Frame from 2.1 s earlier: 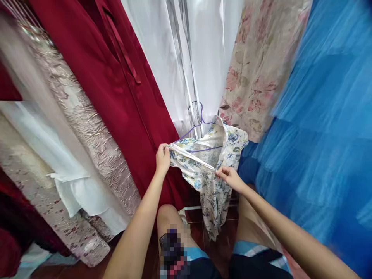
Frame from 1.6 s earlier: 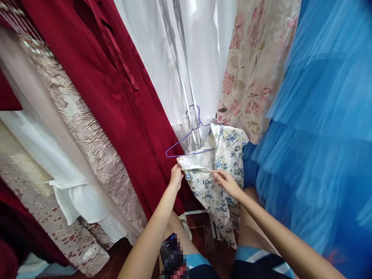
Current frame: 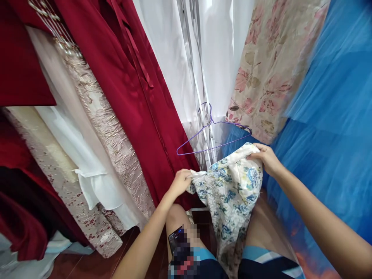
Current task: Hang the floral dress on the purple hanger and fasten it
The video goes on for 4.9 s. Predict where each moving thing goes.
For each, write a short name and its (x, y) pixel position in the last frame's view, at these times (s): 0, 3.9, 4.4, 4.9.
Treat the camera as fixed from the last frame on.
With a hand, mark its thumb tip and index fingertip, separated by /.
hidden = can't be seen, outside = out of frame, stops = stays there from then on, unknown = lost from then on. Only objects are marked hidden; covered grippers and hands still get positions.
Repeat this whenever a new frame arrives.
white and blue floral dress: (231, 195) (197, 189) (205, 191) (209, 192)
purple wire hanger: (212, 133) hidden hidden (204, 133)
right hand: (247, 157)/(248, 153) (245, 161)/(243, 166) (215, 180)/(226, 188) (219, 183)/(224, 188)

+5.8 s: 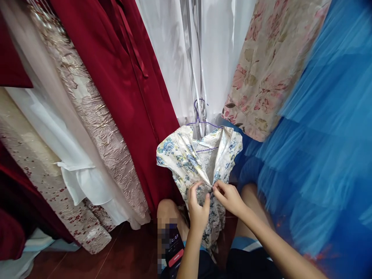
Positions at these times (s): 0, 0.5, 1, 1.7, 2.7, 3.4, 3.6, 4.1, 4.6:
white and blue floral dress: (202, 178) (205, 176) (203, 169) (204, 170) (215, 181) (219, 209) (232, 203) (223, 197) (225, 178)
left hand: (207, 194)/(200, 184) (210, 195)/(213, 196) (208, 198)/(213, 198) (191, 129)/(194, 133) (181, 168)/(181, 168) (213, 167)/(217, 164) (221, 193)/(221, 191) (214, 180)/(207, 176) (194, 173)/(187, 176)
right hand: (215, 190)/(216, 194) (210, 165)/(213, 170) (205, 133)/(207, 136) (200, 143)/(203, 147) (209, 169)/(212, 174) (215, 171)/(211, 171) (229, 156)/(224, 156) (230, 152)/(225, 155) (233, 127)/(235, 132)

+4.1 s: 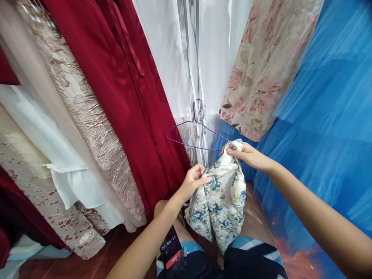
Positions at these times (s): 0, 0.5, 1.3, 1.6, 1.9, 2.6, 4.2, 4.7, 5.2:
white and blue floral dress: (221, 198) (222, 178) (206, 173) (203, 169) (202, 166) (199, 166) (183, 201) (200, 199) (204, 172)
purple wire hanger: (196, 134) (196, 134) (196, 134) (198, 125) (197, 125) (197, 126) (168, 124) (208, 129) (209, 126)
left hand: (211, 181)/(204, 176) (192, 173)/(184, 177) (173, 151)/(172, 151) (170, 142)/(166, 131) (170, 141)/(168, 130) (173, 139)/(171, 133) (169, 130)/(179, 135) (207, 124)/(228, 130) unknown
right hand: (227, 152)/(223, 155) (230, 128)/(231, 133) (214, 133)/(214, 136) (213, 133)/(215, 136) (211, 134)/(213, 137) (211, 134)/(209, 136) (217, 148)/(209, 135) (246, 140)/(242, 148) (241, 123)/(238, 128)

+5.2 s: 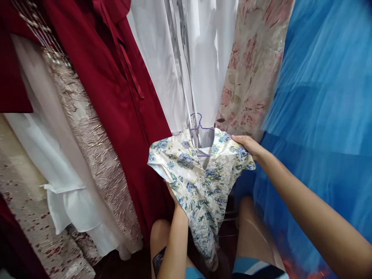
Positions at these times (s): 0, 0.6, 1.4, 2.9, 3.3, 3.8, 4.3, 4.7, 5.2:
white and blue floral dress: (201, 186) (208, 192) (215, 181) (211, 182) (212, 181) (208, 184) (216, 178) (219, 175) (225, 196)
right hand: (232, 137)/(230, 142) (236, 169)/(236, 169) (213, 188)/(213, 191) (206, 149)/(210, 154) (206, 159)/(209, 163) (210, 168)/(213, 172) (219, 173)/(221, 175) (201, 184)/(201, 179) (230, 165)/(232, 165)

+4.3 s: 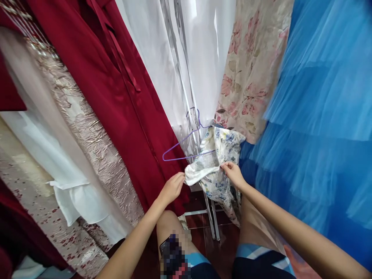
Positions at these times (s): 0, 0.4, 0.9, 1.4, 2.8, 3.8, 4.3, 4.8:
white and blue floral dress: (217, 170) (220, 168) (227, 188) (229, 189) (189, 188) (208, 185) (209, 182) (211, 186)
left hand: (184, 179)/(188, 180) (207, 161)/(210, 163) (198, 162)/(202, 156) (218, 186)/(217, 187) (155, 169)/(159, 168) (183, 145)/(185, 145) (171, 147)/(173, 145) (173, 147)/(177, 143)
right hand: (221, 166)/(223, 167) (203, 176)/(202, 171) (232, 157)/(233, 157) (222, 159)/(219, 157) (206, 159)/(210, 160) (237, 149)/(236, 135) (242, 150)/(239, 150) unknown

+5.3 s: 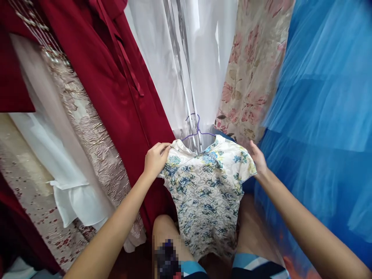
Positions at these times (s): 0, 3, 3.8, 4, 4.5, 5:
white and blue floral dress: (206, 192) (196, 198) (198, 181) (196, 182) (198, 193) (198, 181)
purple wire hanger: (199, 138) (190, 141) stops
left hand: (170, 148)/(172, 146) (158, 200)/(163, 195) (207, 193)/(208, 193) (205, 199)/(207, 200) (198, 187)/(203, 183) (192, 143)/(193, 146)
right hand: (241, 141)/(228, 147) (210, 190)/(213, 195) (204, 188)/(209, 195) (201, 170)/(204, 176) (194, 148)/(196, 153) (196, 150)/(200, 155)

